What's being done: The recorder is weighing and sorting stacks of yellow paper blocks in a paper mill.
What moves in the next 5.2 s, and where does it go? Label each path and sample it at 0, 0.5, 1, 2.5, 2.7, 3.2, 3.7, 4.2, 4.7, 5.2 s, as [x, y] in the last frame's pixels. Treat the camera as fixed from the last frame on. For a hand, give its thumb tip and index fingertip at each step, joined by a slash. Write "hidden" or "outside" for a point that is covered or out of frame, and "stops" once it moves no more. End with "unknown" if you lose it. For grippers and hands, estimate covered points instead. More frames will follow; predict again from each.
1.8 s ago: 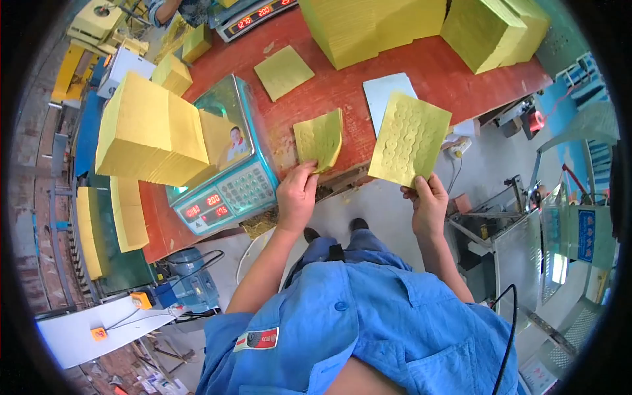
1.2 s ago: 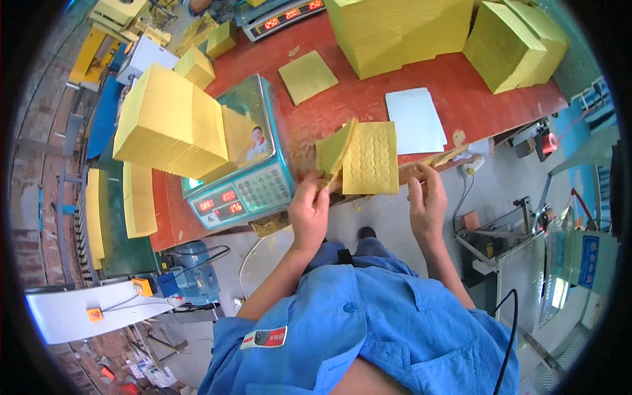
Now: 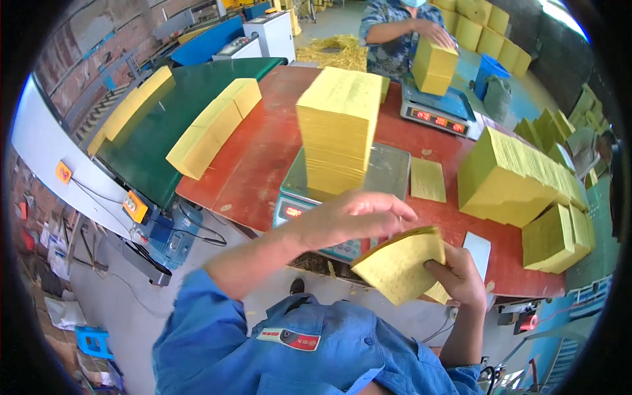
thin bunch of yellow paper sheets: [400, 265] [333, 154] [331, 59] [352, 92] [350, 93] hidden hidden hidden hidden hidden
tall yellow paper stack: [339, 130] [339, 130] [339, 130] [339, 130] [339, 130] [339, 130] [339, 130] [341, 132] [343, 153] [370, 171]
left hand: [400, 232]/[414, 219] [292, 145]/[296, 139] [300, 64]/[312, 69] [321, 94]/[310, 108] [304, 80]/[295, 98] [286, 99]/[274, 117] [292, 88]/[286, 108] [330, 93]/[342, 103] [316, 111]/[328, 124] [342, 127]/[356, 143]
right hand: [428, 266]/[424, 255] [420, 186]/[406, 165] [390, 70]/[388, 81] [384, 87]/[399, 78] [408, 90]/[407, 97] [417, 122]/[408, 124] [412, 122]/[405, 127] [381, 136]/[372, 131] [358, 188]/[372, 177] [367, 232]/[353, 222]

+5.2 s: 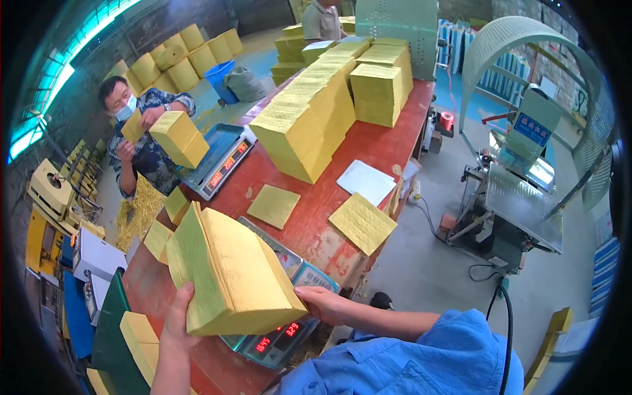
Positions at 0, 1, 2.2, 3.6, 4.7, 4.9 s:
tall yellow paper stack: [235, 275] [361, 107] [359, 111] [354, 120] stops
yellow paper block: [146, 363] [146, 363] [146, 363] outside [228, 388] [188, 323]
left hand: [186, 283]/[207, 273] [354, 99]/[340, 104] [388, 101]/[370, 86] outside [220, 394]/[207, 378] [221, 322]/[198, 314]
right hand: [296, 289]/[284, 296] [400, 133]/[397, 133] [386, 154]/[383, 153] outside/[185, 391] [276, 382]/[256, 370] [239, 326]/[217, 305]

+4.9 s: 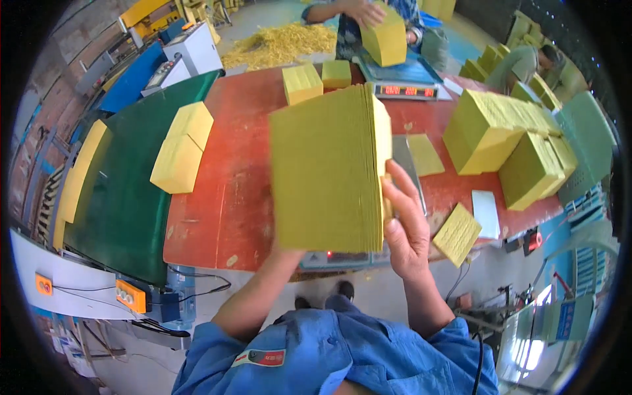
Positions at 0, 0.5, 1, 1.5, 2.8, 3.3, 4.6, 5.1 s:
yellow paper block: [329, 170] [362, 164] [348, 165] [348, 165] [348, 165] [348, 165] [354, 179] [353, 176]
yellow paper block: [176, 165] [176, 165] [177, 167] [239, 224] [331, 135] [365, 121] [360, 112] [359, 110]
left hand: [326, 195]/[312, 168] [330, 198]/[342, 192] [175, 156]/[175, 160] [251, 213]/[259, 185] [283, 111]/[305, 106] [346, 87]/[354, 101] [313, 114]/[342, 113] [284, 261]/[300, 253]
right hand: [390, 221]/[381, 185] [391, 167]/[382, 154] [297, 238]/[288, 217] [246, 191]/[248, 168] [394, 152]/[378, 139] [406, 135]/[393, 135] [384, 116]/[365, 122] [422, 252]/[398, 229]

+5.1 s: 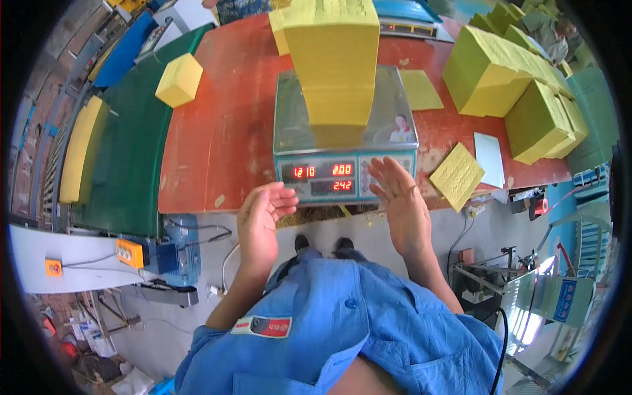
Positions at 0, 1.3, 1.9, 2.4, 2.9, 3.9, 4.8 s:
small bundle of embossed yellow sheets: hidden hidden hidden hidden [270, 11] [275, 10] [236, 204]
left hand: [261, 193]/[280, 185] [296, 167]/[312, 170] [236, 110]/[246, 107] [244, 94]/[251, 91] [264, 46]/[264, 46] [271, 21]/[269, 21] [224, 221]/[229, 213]
right hand: [413, 185]/[387, 159] [401, 204]/[392, 196] [404, 190]/[394, 181] [446, 167]/[420, 164] [281, 151]/[275, 156] [285, 168]/[280, 170] [260, 216]/[255, 197]

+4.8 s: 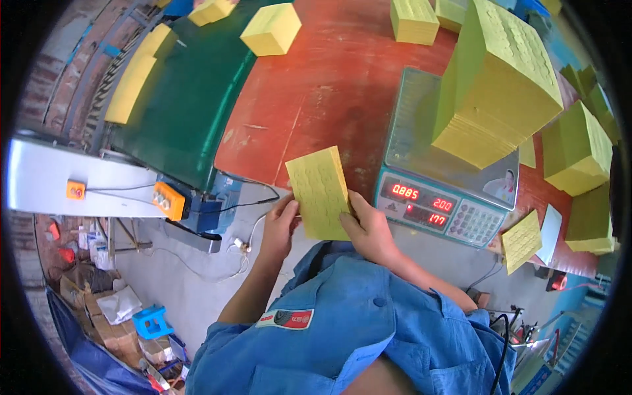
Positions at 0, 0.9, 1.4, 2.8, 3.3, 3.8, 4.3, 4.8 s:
small bundle of embossed yellow sheets: [320, 194] [485, 66] [515, 32] [520, 45] [521, 42] [521, 40] [521, 37] [528, 32]
left hand: [294, 202]/[300, 193] [392, 19]/[398, 15] [480, 5]/[472, 8] [441, 1]/[438, 1] [424, 16]/[429, 17] [432, 12]/[437, 16] [507, 59]/[514, 40] [519, 44]/[518, 39]
right hand: [343, 216]/[343, 193] [528, 131]/[526, 101] [547, 49]/[537, 42] [571, 84]/[560, 79] [576, 98]/[562, 84] [572, 93]/[561, 75] [572, 106]/[560, 87] [573, 111]/[562, 92]

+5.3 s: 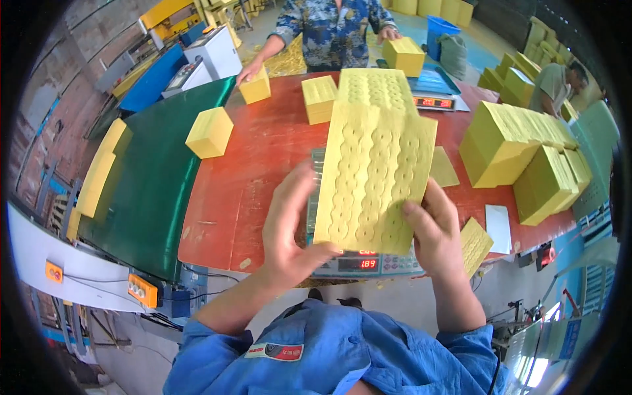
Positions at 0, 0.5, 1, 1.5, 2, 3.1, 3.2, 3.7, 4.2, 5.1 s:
yellow paper block: [373, 189] [373, 189] [373, 189] [373, 189] [373, 189] [373, 189] [373, 187] [388, 212] [437, 236] [478, 222]
yellow paper block: [375, 94] [375, 94] [375, 94] [375, 94] [375, 94] [381, 124] [384, 118] [397, 155] [452, 185] [497, 191]
small bundle of embossed yellow sheets: [373, 178] [294, 111] [325, 88] [333, 94] hidden hidden hidden hidden hidden hidden
left hand: [349, 235]/[340, 194] [273, 121]/[280, 121] [314, 89]/[314, 90] [320, 97]/[315, 102] [260, 155]/[268, 154] [343, 82]/[356, 97] [355, 92]/[367, 106] [350, 114]/[366, 134] [413, 147]/[426, 159] [476, 174]/[475, 180]
right hand: [409, 203]/[399, 181] [328, 249]/[328, 221] [340, 259]/[342, 243] [339, 262]/[339, 248] [350, 289]/[346, 271] [426, 160]/[413, 148] [410, 162]/[401, 149] [415, 249]/[404, 248] [449, 246]/[430, 241] [488, 218]/[477, 212]

